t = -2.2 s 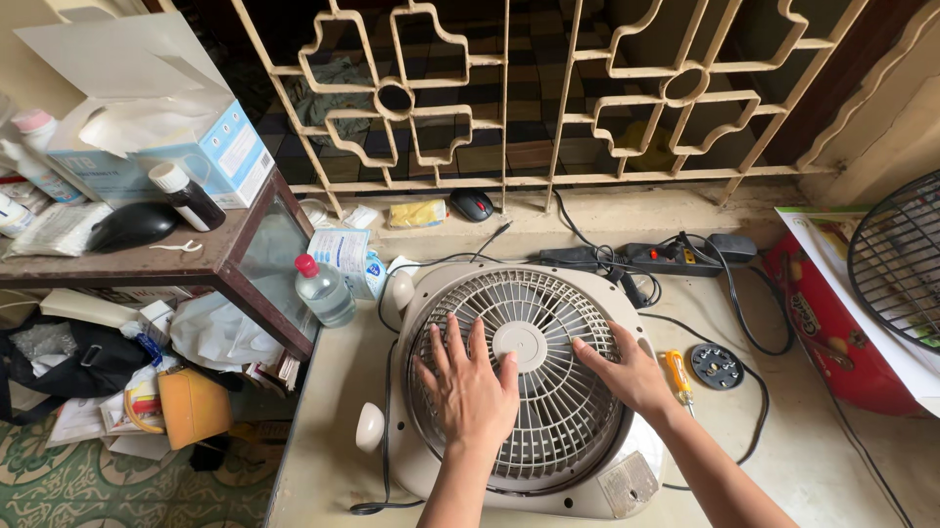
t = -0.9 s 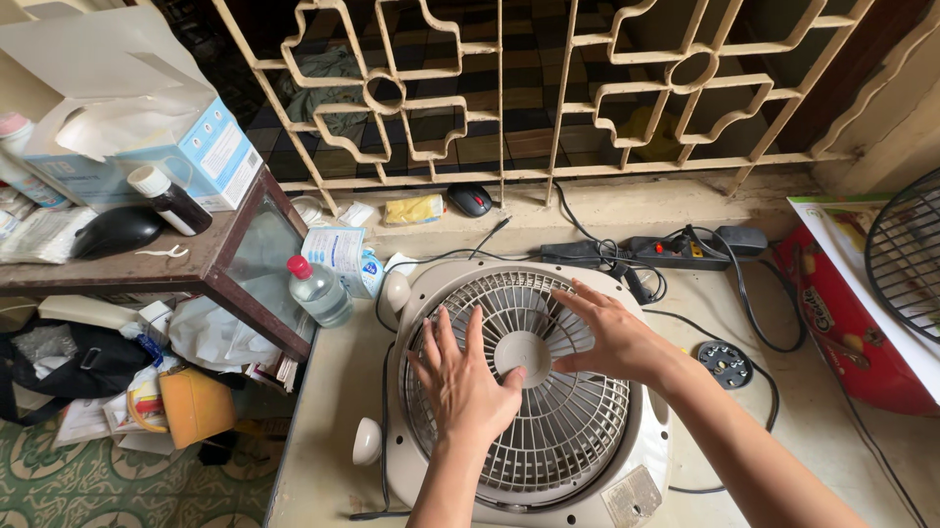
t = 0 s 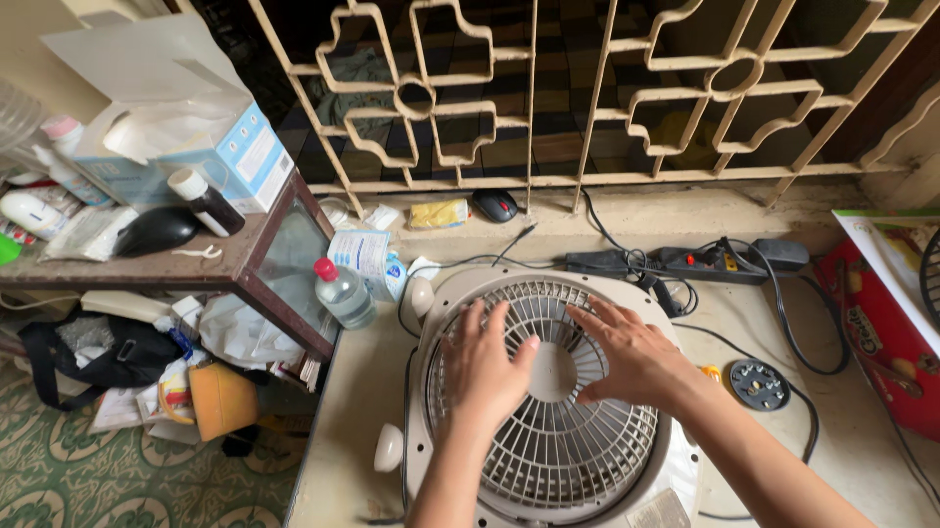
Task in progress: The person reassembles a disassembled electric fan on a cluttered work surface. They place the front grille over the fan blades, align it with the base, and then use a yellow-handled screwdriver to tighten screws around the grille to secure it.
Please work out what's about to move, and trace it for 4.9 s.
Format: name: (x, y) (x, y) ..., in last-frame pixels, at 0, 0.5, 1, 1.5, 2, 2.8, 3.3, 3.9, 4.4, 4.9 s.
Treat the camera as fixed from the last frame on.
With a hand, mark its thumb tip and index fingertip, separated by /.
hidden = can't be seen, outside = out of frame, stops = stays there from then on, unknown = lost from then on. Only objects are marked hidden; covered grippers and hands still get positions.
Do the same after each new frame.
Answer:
round grey plastic fan grille: (545, 383) (541, 371) (545, 377) (542, 370) stops
left hand: (532, 341)/(499, 302) (575, 339)/(543, 291) (615, 340)/(554, 283) (619, 332)/(547, 279) (620, 330)/(556, 280) (563, 332)/(551, 286) (538, 338)/(523, 294) (524, 343)/(483, 308) (524, 341)/(486, 310) (532, 352)/(496, 316)
right hand: (584, 412)/(570, 302) (590, 378)/(580, 282) (651, 349)/(661, 298) (657, 364)/(671, 308) (652, 357)/(663, 307) (596, 297)/(589, 272) (548, 293)/(542, 268) (514, 315)/(508, 284) (518, 327)/(507, 293) (517, 324)/(506, 288)

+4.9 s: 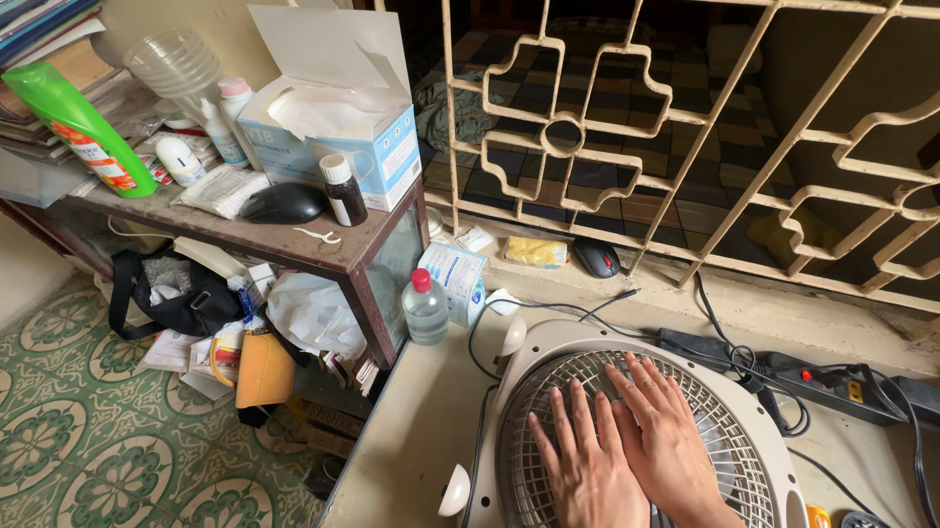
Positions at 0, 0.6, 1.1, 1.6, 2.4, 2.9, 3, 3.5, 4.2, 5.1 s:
left hand: (624, 445)/(592, 391) (636, 498)/(604, 434) (631, 481)/(604, 425) (628, 487)/(602, 428) (617, 446)/(600, 390) (667, 437)/(638, 390) (680, 438)/(651, 391) (786, 497)/(740, 437) outside/(834, 492) outside
right hand: (617, 409)/(613, 366) (613, 404)/(610, 366) (612, 402)/(609, 362) (611, 400)/(608, 361) (620, 403)/(615, 368) (669, 440)/(669, 399) (683, 448)/(682, 405) (760, 493)/(755, 444) outside/(873, 521) outside

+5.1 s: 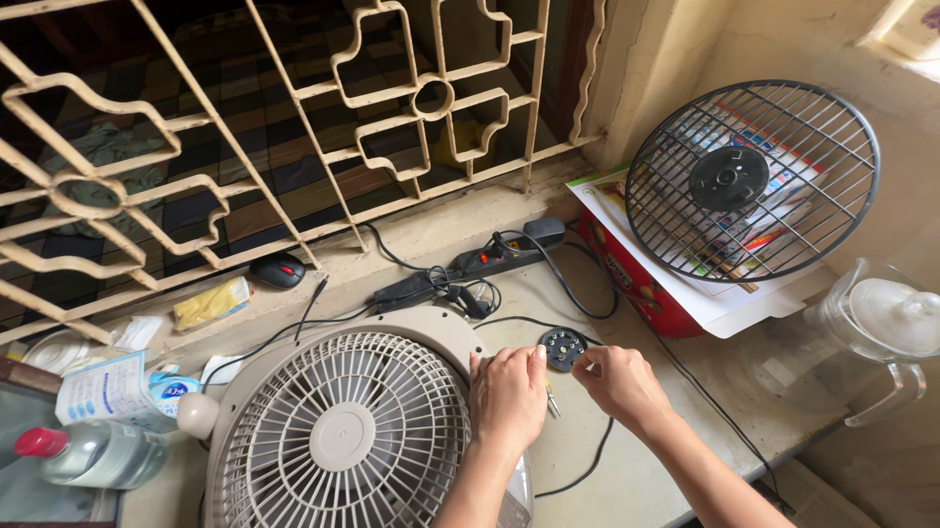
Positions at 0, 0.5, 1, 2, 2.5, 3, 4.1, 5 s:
left hand: (538, 349)/(542, 358) (538, 337)/(544, 349) (521, 327)/(527, 351) (527, 316)/(537, 334) (524, 315)/(530, 339) (525, 317)/(527, 340) (532, 333)/(533, 324) (509, 326)/(507, 327)
right hand: (580, 370)/(580, 369) (595, 367)/(597, 367) (594, 351)/(590, 349) (578, 361)/(583, 354) (576, 353)/(581, 351) (583, 347)/(582, 346) (538, 327)/(540, 327) (528, 325)/(519, 331)

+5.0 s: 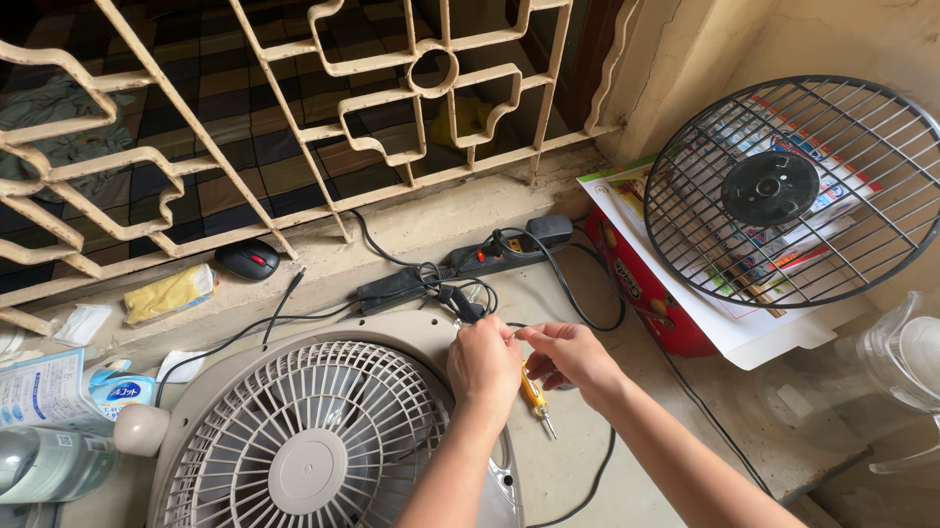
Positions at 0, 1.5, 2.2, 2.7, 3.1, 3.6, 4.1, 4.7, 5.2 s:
yellow-handled screwdriver: (535, 397) (527, 358) (535, 300) (536, 311) (542, 332) (539, 354) (538, 359) (542, 364) (540, 375)
left hand: (510, 337)/(508, 338) (500, 335)/(499, 341) (478, 317)/(479, 327) (463, 327)/(470, 330) (459, 331)/(465, 332) (462, 335)/(468, 335) (458, 337)/(468, 341) (460, 342)/(474, 344) (459, 349)/(475, 351)
right hand: (530, 336)/(520, 341) (531, 376)/(536, 335) (527, 306)/(536, 294) (522, 303)/(539, 302) (535, 319)/(549, 320) (532, 339)/(544, 337) (532, 344)/(544, 340) (539, 346)/(552, 344) (541, 356)/(552, 355)

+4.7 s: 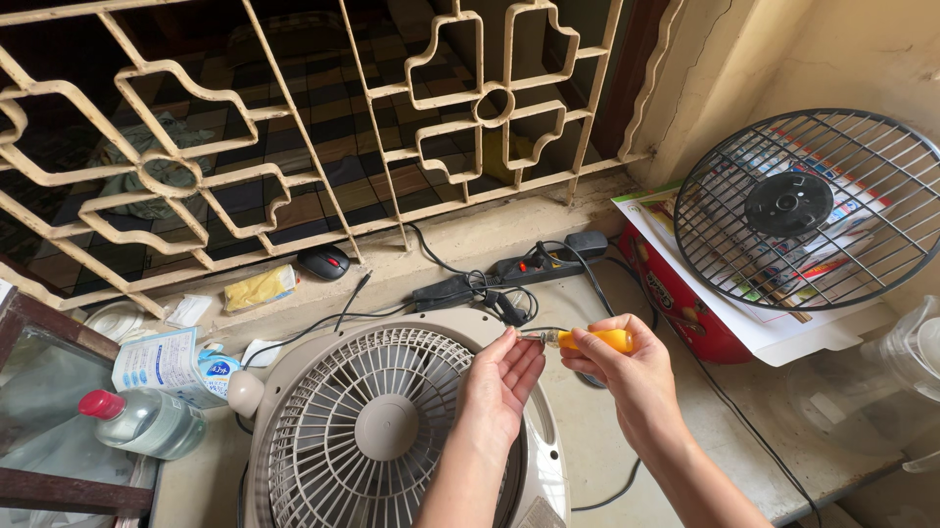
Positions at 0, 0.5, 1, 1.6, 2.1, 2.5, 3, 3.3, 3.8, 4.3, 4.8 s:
yellow-handled screwdriver: (586, 339) (585, 348) (573, 359) (575, 359) (573, 360) (573, 360) (567, 367) stops
right hand: (581, 331)/(592, 330) (583, 339)/(592, 340) (572, 350)/(574, 351) (573, 349)/(575, 351) (571, 351)/(571, 352) (569, 351)/(569, 347) (560, 366)/(554, 358) stops

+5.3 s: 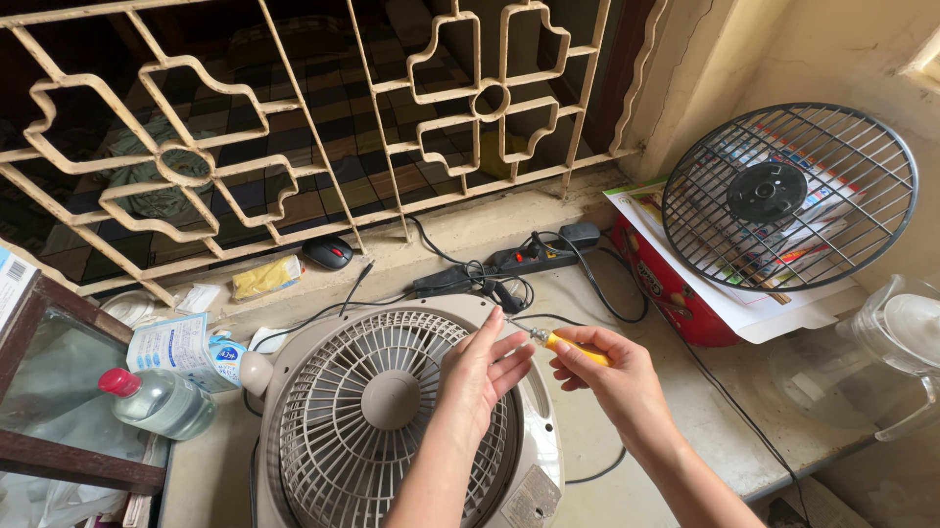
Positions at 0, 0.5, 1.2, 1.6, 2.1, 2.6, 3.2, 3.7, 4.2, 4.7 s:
yellow-handled screwdriver: (564, 345) (593, 353) (610, 366) (600, 368) (592, 368) (581, 369) (554, 370) (543, 366) (533, 364) (530, 366)
small metal screw: (510, 321) (536, 327) (553, 346) (544, 355) (541, 365) (532, 372) (511, 378) (505, 379) hidden hidden
left hand: (496, 314)/(504, 324) (419, 325)/(427, 333) (483, 334)/(462, 316) (482, 339)/(460, 322) (477, 343)/(462, 324) (477, 345)/(461, 331) stops
right hand: (563, 344)/(555, 337) (593, 350)/(582, 346) (608, 363)/(601, 360) (594, 365)/(593, 367) (583, 364)/(587, 365) (572, 368)/(576, 370) (545, 372)/(546, 364) (536, 373)/(537, 362) (530, 373)/(528, 359) (525, 376)/(526, 367)

